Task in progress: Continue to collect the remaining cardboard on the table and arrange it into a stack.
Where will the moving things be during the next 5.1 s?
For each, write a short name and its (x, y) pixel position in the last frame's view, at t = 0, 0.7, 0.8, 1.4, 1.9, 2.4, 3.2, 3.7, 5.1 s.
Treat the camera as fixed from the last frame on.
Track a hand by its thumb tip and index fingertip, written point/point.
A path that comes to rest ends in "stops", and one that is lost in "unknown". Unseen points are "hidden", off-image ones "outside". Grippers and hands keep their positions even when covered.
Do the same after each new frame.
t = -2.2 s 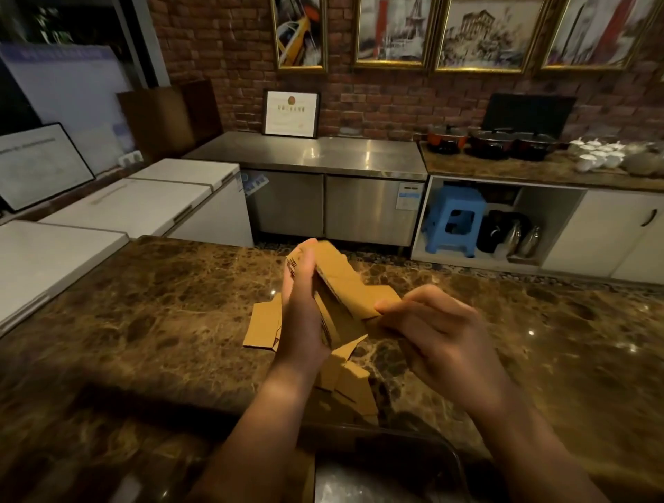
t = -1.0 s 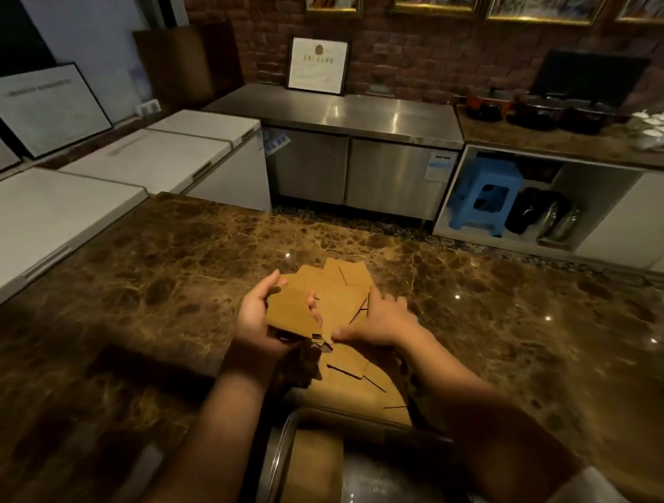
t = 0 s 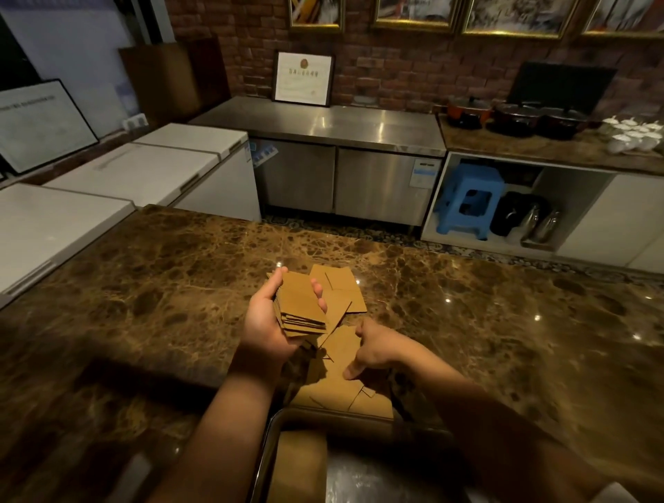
stack of brown cardboard sleeves: (300, 304) (340, 296) (341, 295) (303, 277) (328, 282) (353, 308) (331, 271) (334, 278) (497, 319)
few brown cardboard sleeves: (342, 358) (380, 263) (378, 263) (383, 251) (391, 246) (369, 274) hidden hidden hidden
left hand: (283, 269)/(316, 280) (353, 258)/(344, 235) (354, 258)/(341, 229) (297, 254)/(280, 235) (335, 267)/(315, 223) (374, 271)/(402, 282) (305, 241)/(355, 249) (320, 247)/(324, 230) (486, 280)/(483, 301)
right hand: (343, 375)/(358, 338) (394, 256)/(392, 251) (395, 254)/(390, 249) (395, 267)/(398, 246) (411, 255)/(400, 253) (389, 260)/(391, 255) (346, 318)/(333, 290) (357, 298)/(351, 272) (493, 320)/(518, 308)

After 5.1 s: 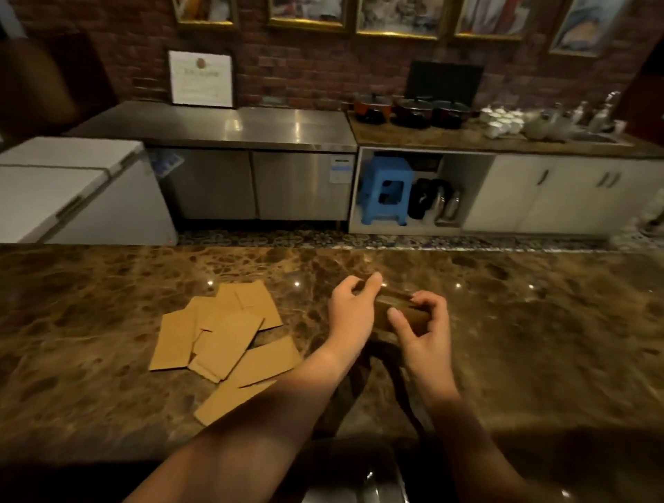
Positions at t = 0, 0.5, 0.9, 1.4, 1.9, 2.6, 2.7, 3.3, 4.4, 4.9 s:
stack of brown cardboard sleeves: (394, 310) (400, 336) (397, 341) (397, 342) (408, 313) (367, 292) (372, 295) (400, 313) (390, 331) (382, 332)
brown cardboard sleeve: hidden hidden hidden hidden hidden (417, 292) (403, 295) hidden hidden hidden
left hand: (381, 274)/(382, 294) (379, 302)/(392, 310) (371, 310)/(384, 310) (376, 310)/(387, 322) (407, 300)/(371, 286) (377, 280)/(347, 259) (381, 284)/(356, 257) (400, 294)/(380, 292) (366, 294)/(377, 295) (361, 306)/(376, 308)
right hand: (390, 312)/(408, 298) (434, 320)/(429, 309) (425, 329)/(421, 318) (419, 329)/(419, 320) (398, 325)/(420, 304) (443, 300)/(448, 294) (429, 299)/(431, 294) (409, 308)/(413, 308) (421, 317)/(425, 306) (413, 317)/(401, 315)

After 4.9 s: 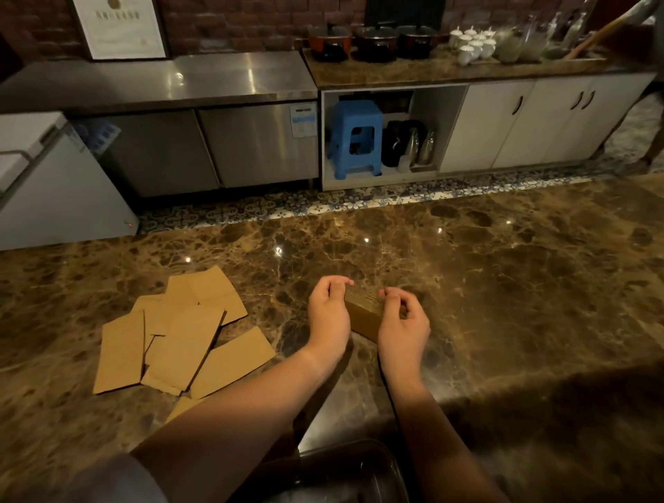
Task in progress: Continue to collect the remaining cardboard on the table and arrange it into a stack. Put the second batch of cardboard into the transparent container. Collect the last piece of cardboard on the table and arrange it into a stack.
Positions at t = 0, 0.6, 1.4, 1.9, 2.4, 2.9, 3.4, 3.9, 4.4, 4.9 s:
stack of brown cardboard sleeves: (362, 311) (367, 273) (211, 495) outside outside outside stops
second stack of brown cardboard sleeves: hidden hidden hidden hidden hidden hidden hidden (183, 284) (112, 313) (151, 291)
brown cardboard sleeve: hidden hidden hidden hidden hidden (180, 447) (187, 399) (235, 240) (228, 248) (153, 295)
left hand: (336, 283)/(353, 284) (338, 295)/(304, 235) (173, 489)/(131, 430) outside outside (94, 404)/(103, 404) (101, 336)/(108, 333) (140, 260)/(148, 234) (40, 224)/(83, 214) (102, 243)/(130, 215)
right hand: (394, 290)/(381, 289) (363, 306)/(381, 282) outside/(205, 460) outside outside (158, 423)/(198, 375) (194, 427)/(199, 393) (226, 225)/(217, 215) (236, 211)/(212, 204) (169, 278)/(136, 240)

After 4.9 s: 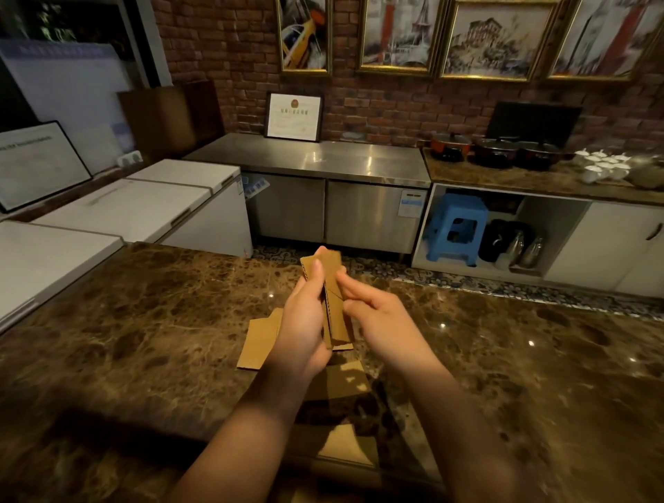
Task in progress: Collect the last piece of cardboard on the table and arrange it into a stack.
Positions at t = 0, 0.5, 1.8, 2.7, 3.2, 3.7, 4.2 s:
second stack of brown cardboard sleeves: (330, 299) (258, 333) (307, 318) (254, 343) (309, 319) (337, 335) (307, 304)
brown cardboard sleeve: (340, 380) (322, 383) (321, 346) hidden hidden hidden hidden
pair of brown cardboard sleeves: (306, 352) (306, 352) hidden (318, 340) (367, 300) (349, 282) (358, 281)
left hand: (317, 261)/(331, 248) (256, 313)/(252, 292) (310, 278)/(311, 264) (250, 309)/(243, 296) (333, 302)/(322, 271) (349, 305)/(339, 285) (288, 263)/(307, 258)
right hand: (345, 294)/(332, 264) (322, 395)/(327, 341) (310, 315)/(295, 299) (319, 330)/(326, 315) (376, 281)/(389, 277) (364, 276)/(374, 274) (368, 303)/(386, 273)

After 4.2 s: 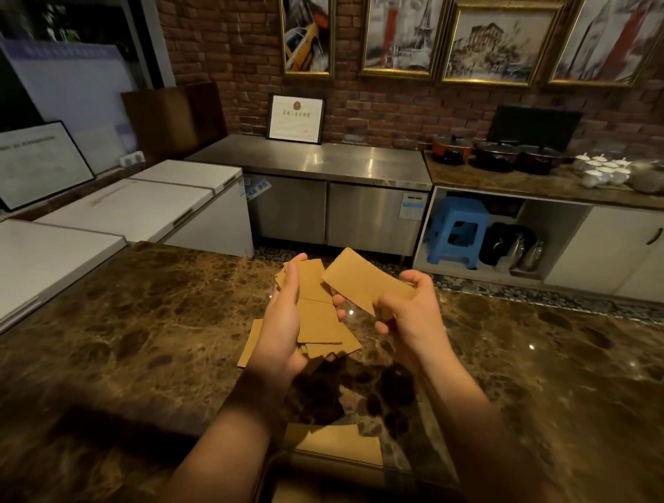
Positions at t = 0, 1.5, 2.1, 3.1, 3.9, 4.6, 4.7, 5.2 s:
second stack of brown cardboard sleeves: (312, 304) (241, 340) (241, 343) (259, 329) (202, 365) (208, 352) (224, 344) (291, 318)
brown cardboard sleeve: hidden (312, 312) (315, 288) (271, 327) hidden hidden hidden hidden
pair of brown cardboard sleeves: hidden (273, 327) (273, 327) hidden (262, 335) (266, 308) (282, 302) (360, 285)
left hand: (295, 264)/(313, 259) (225, 308)/(235, 309) (226, 309)/(245, 314) (258, 302)/(261, 287) (190, 335)/(187, 324) (198, 322)/(193, 313) (216, 311)/(214, 299) (286, 280)/(292, 268)
right hand: (372, 304)/(391, 275) (282, 324)/(319, 321) (309, 303)/(314, 291) (256, 333)/(282, 315) (240, 352)/(280, 323) (264, 305)/(269, 295) (283, 297)/(288, 284) (359, 290)/(365, 262)

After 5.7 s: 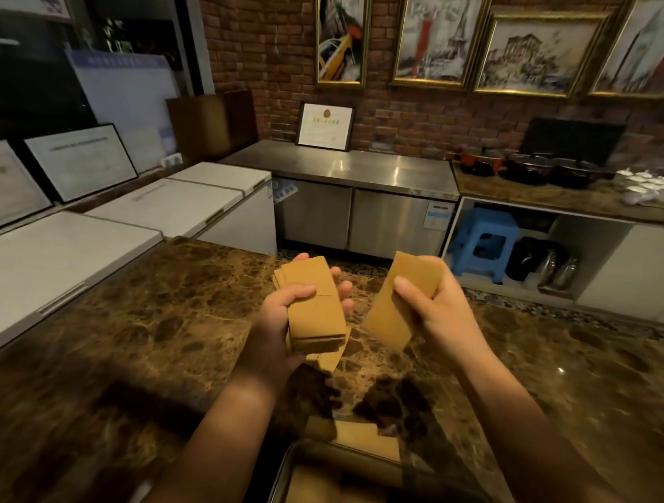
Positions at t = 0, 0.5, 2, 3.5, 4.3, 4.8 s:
second stack of brown cardboard sleeves: (312, 303) (325, 320) (303, 331) (335, 320) (333, 333) (289, 335)
pair of brown cardboard sleeves: (403, 300) (376, 278) hidden hidden hidden hidden
few brown cardboard sleeves: (330, 356) hidden (358, 297) (413, 303) (336, 337) hidden
left hand: (316, 290)/(314, 256) (319, 276)/(339, 281) (298, 302)/(306, 283) (309, 281)/(328, 266) (327, 292)/(343, 277) (288, 320)/(287, 294)
right hand: (394, 278)/(402, 258) (395, 289)/(405, 282) (359, 305)/(357, 283) (396, 300)/(398, 291) (357, 326)/(322, 319) (360, 360)/(345, 341)

